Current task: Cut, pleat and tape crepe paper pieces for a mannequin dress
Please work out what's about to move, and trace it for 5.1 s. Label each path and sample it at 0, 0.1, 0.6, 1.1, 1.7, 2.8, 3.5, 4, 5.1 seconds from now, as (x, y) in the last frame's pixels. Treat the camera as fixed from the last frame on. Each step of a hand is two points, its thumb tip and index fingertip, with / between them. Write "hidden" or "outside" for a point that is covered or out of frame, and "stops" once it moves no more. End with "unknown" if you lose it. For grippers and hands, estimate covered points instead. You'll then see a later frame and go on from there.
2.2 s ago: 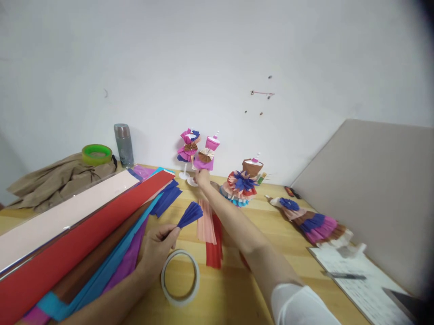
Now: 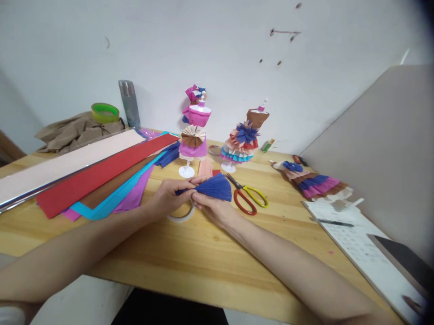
pleated dark blue crepe paper piece: (203, 189) (204, 187) (204, 184) (204, 182) (206, 184) (205, 192) (199, 195) (203, 186) (208, 179)
left hand: (195, 192)/(197, 199) (195, 192)/(198, 200) (196, 190)/(199, 195) (192, 188)/(192, 195) (196, 191)/(198, 198) (191, 193)/(186, 200) (184, 186)/(186, 187) (191, 191)/(191, 196) (192, 190)/(187, 199)
right hand: (193, 195)/(194, 183) (195, 193)/(196, 184) (198, 187)/(200, 184) (200, 184)/(200, 182) (198, 187)/(197, 186) (193, 194)/(195, 191) (192, 197)/(191, 190) (198, 187)/(198, 188) (208, 177)/(211, 182)

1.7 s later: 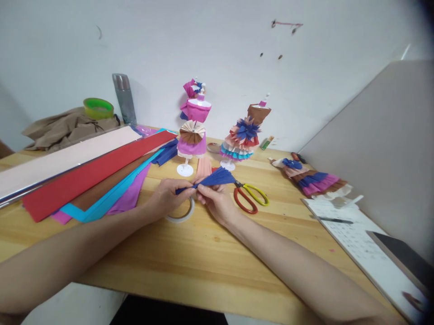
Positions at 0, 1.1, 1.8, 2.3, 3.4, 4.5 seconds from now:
pleated dark blue crepe paper piece: (205, 182) (205, 191) (198, 194) (203, 184) (207, 178) (193, 178)
left hand: (194, 190)/(197, 198) (190, 193)/(185, 200) (182, 185)/(184, 186) (190, 190)/(190, 195) (191, 189)/(185, 199) (182, 176)/(180, 181)
right hand: (197, 186)/(196, 185) (191, 193)/(194, 190) (190, 197)/(190, 189) (197, 186)/(197, 187) (208, 175)/(210, 181) (209, 175)/(208, 174)

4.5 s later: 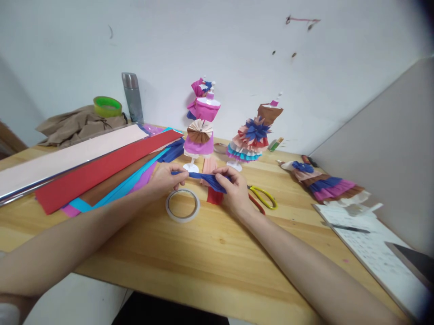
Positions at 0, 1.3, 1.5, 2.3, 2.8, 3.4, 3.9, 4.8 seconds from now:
pleated dark blue crepe paper piece: (199, 177) (208, 190) (209, 190) (216, 193) (222, 192) (218, 222) (222, 224) (222, 224)
white tape roll: (182, 205) (182, 205) (182, 205) (182, 205) (186, 197) (190, 185) (207, 194) (204, 185)
left hand: (188, 175)/(186, 180) (196, 185)/(194, 187) (196, 186)/(193, 187) (195, 195)/(190, 199) (189, 211)/(187, 213) (191, 194)/(187, 199) (201, 199)/(197, 204) (191, 170)/(190, 191)
right hand: (216, 175)/(215, 174) (211, 196)/(210, 203) (211, 197)/(215, 205) (218, 197)/(218, 204) (222, 194)/(218, 200) (219, 230)/(225, 227) (213, 203)/(207, 199) (221, 184)/(218, 193)

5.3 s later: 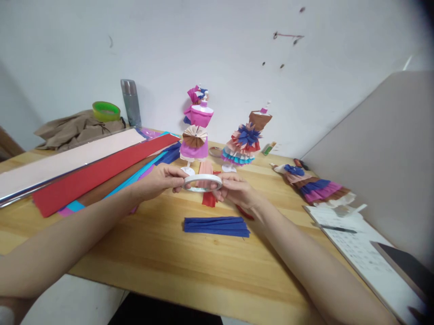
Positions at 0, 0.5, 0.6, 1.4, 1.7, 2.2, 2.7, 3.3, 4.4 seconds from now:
red-handled scissors: (243, 211) (243, 211) (243, 211) (243, 211) (243, 211) (243, 211) (243, 211) (243, 211) (248, 193)
white tape roll: (203, 182) (202, 187) (202, 188) (203, 196) (202, 192) (200, 181) (204, 182) (195, 151) (197, 157)
left hand: (189, 182)/(189, 187) (191, 186)/(188, 190) (191, 186)/(186, 190) (191, 201)/(188, 198) (186, 191)/(182, 192) (189, 183)/(182, 183) (191, 186)/(187, 190) (178, 167)/(184, 170) (176, 164)/(184, 171)
right hand: (223, 184)/(214, 189) (221, 187)/(212, 191) (220, 189)/(211, 193) (220, 197)/(215, 203) (220, 199)/(211, 202) (216, 184)/(207, 181) (220, 181)/(216, 177) (218, 188)/(214, 189) (244, 193)/(244, 189)

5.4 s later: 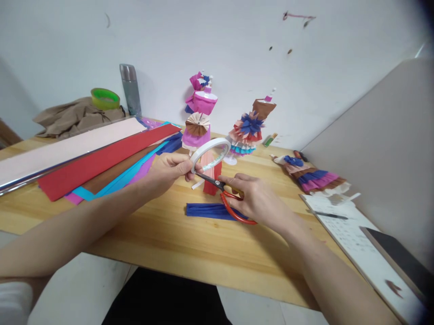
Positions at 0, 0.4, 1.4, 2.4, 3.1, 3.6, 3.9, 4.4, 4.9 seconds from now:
red-handled scissors: (226, 190) (248, 184) (252, 191) stops
white tape roll: (210, 155) (205, 147) (211, 158) (216, 172) (212, 197) (220, 191) (225, 182) (220, 178) (217, 180)
short strip of white tape: (197, 184) (192, 193) (195, 197) hidden (225, 177) stops
left hand: (195, 163)/(195, 176) (191, 154)/(194, 163) (196, 164)/(198, 173) (203, 180)/(204, 188) (208, 201)/(209, 203) (207, 189)/(210, 186) (204, 183)/(212, 179) (205, 186)/(210, 188) (207, 185)/(205, 189)
right hand: (226, 193)/(216, 178) (247, 188)/(235, 178) (199, 208)/(189, 210) (234, 181)/(232, 183) (229, 193)/(217, 212) (247, 185)/(230, 204) (238, 192)/(230, 200) (221, 191)/(218, 197) (216, 193)/(217, 198)

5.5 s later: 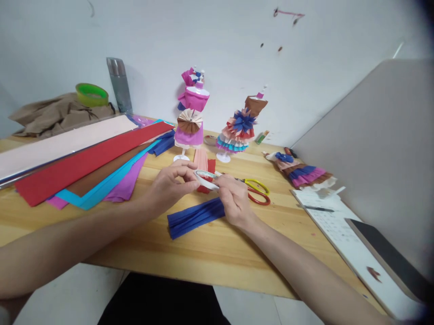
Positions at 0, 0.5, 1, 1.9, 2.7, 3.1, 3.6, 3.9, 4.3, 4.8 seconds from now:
pleated dark blue crepe paper piece: (198, 217) (198, 217) (200, 215) (197, 191) (195, 221) (200, 220) stops
white tape roll: (207, 180) (203, 170) (202, 170) (197, 164) (198, 171) (196, 167) (193, 158) (192, 158) (193, 160) (191, 163)
left hand: (200, 184)/(197, 188) (193, 173)/(187, 182) (193, 174)/(187, 182) (193, 172)/(190, 178) (195, 177)/(191, 183) (192, 173)/(187, 181) (187, 163)/(181, 173) (186, 163)/(181, 172) (188, 165)/(183, 174) (187, 168)/(182, 175)
right hand: (219, 187)/(209, 196) (244, 183)/(233, 172) (181, 225)/(179, 226) (200, 182)/(203, 189) (191, 207)/(189, 214) (214, 167)/(212, 176) (199, 190)/(199, 195) (198, 189)/(199, 193) (200, 186)/(199, 190) (199, 186)/(197, 190)

